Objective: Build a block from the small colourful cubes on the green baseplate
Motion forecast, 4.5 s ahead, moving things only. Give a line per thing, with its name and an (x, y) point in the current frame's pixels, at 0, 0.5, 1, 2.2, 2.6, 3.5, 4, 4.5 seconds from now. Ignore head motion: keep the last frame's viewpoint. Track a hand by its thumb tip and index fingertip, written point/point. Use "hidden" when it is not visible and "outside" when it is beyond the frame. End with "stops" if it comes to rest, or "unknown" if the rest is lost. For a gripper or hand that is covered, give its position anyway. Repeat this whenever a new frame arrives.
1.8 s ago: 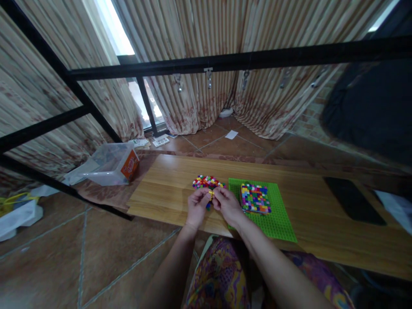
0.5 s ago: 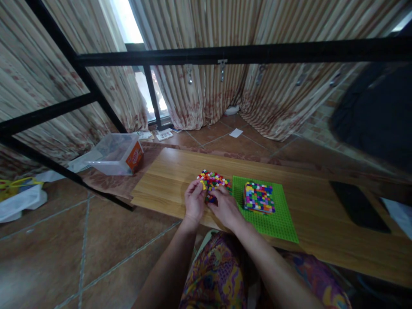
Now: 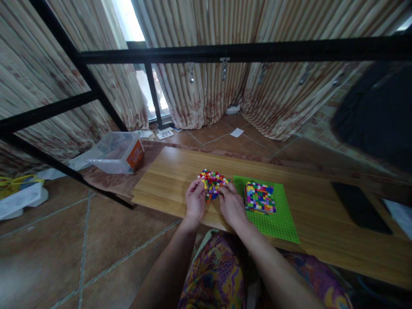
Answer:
yellow cube: (203, 182) (204, 181) (205, 180) (215, 181) (215, 182) (215, 182) (226, 185) (254, 196)
small cube: hidden hidden (227, 185) (254, 184) (262, 179) (251, 181) hidden hidden
left hand: (204, 183)/(203, 182) (204, 183)/(203, 182) (206, 182)/(204, 181) (217, 183)/(214, 183) (216, 184)/(214, 182) (217, 184)/(214, 183) (227, 187)/(225, 183) (250, 194)/(246, 193)
right hand: (221, 195)/(214, 191) (211, 197)/(207, 196) (231, 185)/(226, 187) (257, 185)/(253, 186) (263, 180)/(261, 176) (253, 181)/(251, 180) (278, 180)/(269, 176) (262, 196)/(256, 198)

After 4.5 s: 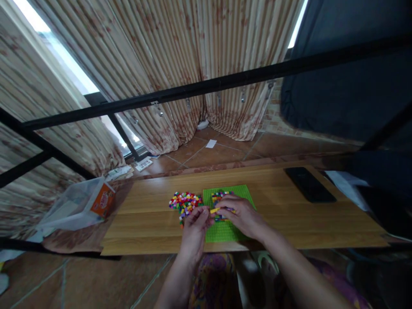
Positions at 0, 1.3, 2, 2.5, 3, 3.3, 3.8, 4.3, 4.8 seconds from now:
small pale cube: hidden hidden hidden hidden (179, 222) (193, 219) (203, 223) (209, 214) (241, 193)
left hand: (208, 211)/(208, 209) (190, 228)/(185, 219) (188, 228)/(186, 220) (185, 227)/(186, 221) (182, 225)/(182, 220) (195, 224)/(192, 216) (204, 226)/(201, 219) (199, 223)/(195, 220) (174, 224)/(175, 220)
right hand: (218, 209)/(215, 213) (224, 197)/(226, 194) (220, 194)/(222, 190) (219, 194)/(221, 190) (235, 185)/(234, 182) (212, 214)/(202, 209) (205, 226)/(201, 227) (214, 214)/(209, 216) (242, 193)/(237, 192)

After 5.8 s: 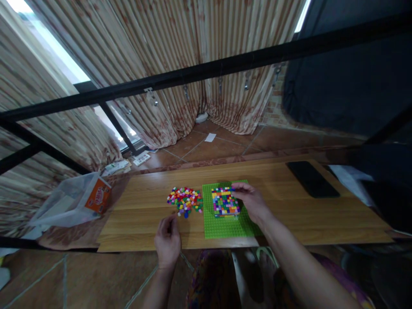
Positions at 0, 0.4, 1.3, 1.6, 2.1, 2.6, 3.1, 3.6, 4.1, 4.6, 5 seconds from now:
orange-red cube: hidden hidden (212, 217) (211, 215) (220, 212) (239, 192) (236, 192) (235, 192) (236, 190) (234, 191) hidden
left hand: (176, 221)/(178, 218) (176, 220)/(178, 218) (210, 216)/(208, 210) (213, 214)/(211, 214) (214, 219)/(217, 217) (189, 215)/(186, 212) stops
right hand: (231, 192)/(233, 187) (231, 193)/(234, 182) (216, 219)/(210, 213) (217, 220)/(210, 217) (225, 211)/(218, 209) (242, 192)/(236, 192) (238, 193)/(233, 193) (237, 192)/(233, 191) (237, 189)/(234, 190) (236, 189)/(233, 191) (239, 183)/(235, 184)

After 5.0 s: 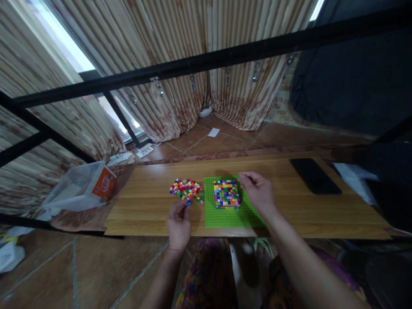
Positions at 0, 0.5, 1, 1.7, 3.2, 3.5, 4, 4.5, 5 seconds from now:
blue-purple cube: (188, 203) (210, 208) (240, 185) (234, 187) hidden hidden hidden hidden hidden
left hand: (189, 207)/(188, 203) (209, 208)/(206, 202) (195, 212)/(194, 207) (198, 217)/(199, 213) (197, 218)/(198, 215) (196, 218)/(197, 214) (185, 211)/(183, 205) (182, 202)/(184, 200) (184, 200)/(187, 199)
right hand: (240, 176)/(237, 177) (213, 209)/(206, 208) (239, 186)/(237, 186) (234, 187)/(234, 186) (236, 178)/(236, 178) (242, 170)/(239, 170) (245, 168)/(242, 170) (240, 171)/(237, 173) (233, 175)/(230, 178)

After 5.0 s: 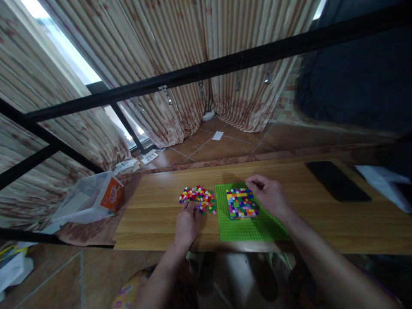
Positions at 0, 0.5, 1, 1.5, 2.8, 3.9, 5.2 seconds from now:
light pink cube: hidden hidden (225, 200) (245, 188) (245, 197) hidden hidden
left hand: (196, 210)/(199, 209) (201, 203)/(203, 201) (227, 199)/(227, 202) (226, 195)/(227, 195) unknown
right hand: (248, 183)/(245, 185) (246, 182)/(244, 184) (228, 203)/(222, 200) (246, 188)/(244, 188) (244, 197)/(245, 194) (244, 188)/(244, 187) (254, 185)/(249, 183)

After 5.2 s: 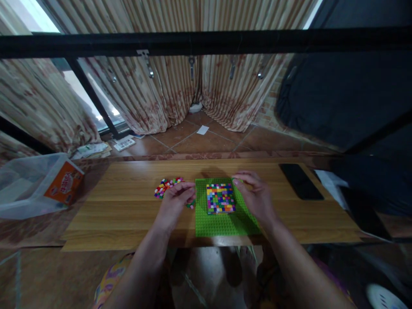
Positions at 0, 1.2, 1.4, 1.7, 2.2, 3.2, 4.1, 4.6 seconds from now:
small colourful cube: (234, 181) (219, 192) (220, 193) (220, 193) hidden hidden hidden hidden
green cube: hidden hidden hidden hidden hidden (205, 200) (217, 192) (218, 191)
left hand: (197, 189)/(196, 186) (186, 199)/(190, 198) (183, 207)/(191, 205) (190, 207)/(195, 205) (189, 202)/(191, 201) (206, 200)/(205, 203) (200, 197)/(200, 204) (200, 198)/(201, 205)
right hand: (234, 181)/(229, 179) (220, 192)/(222, 189) (219, 192)/(222, 191) (220, 192)/(221, 190) (224, 187)/(222, 185) (209, 202)/(203, 199) (221, 194)/(215, 194) (221, 192)/(217, 193)

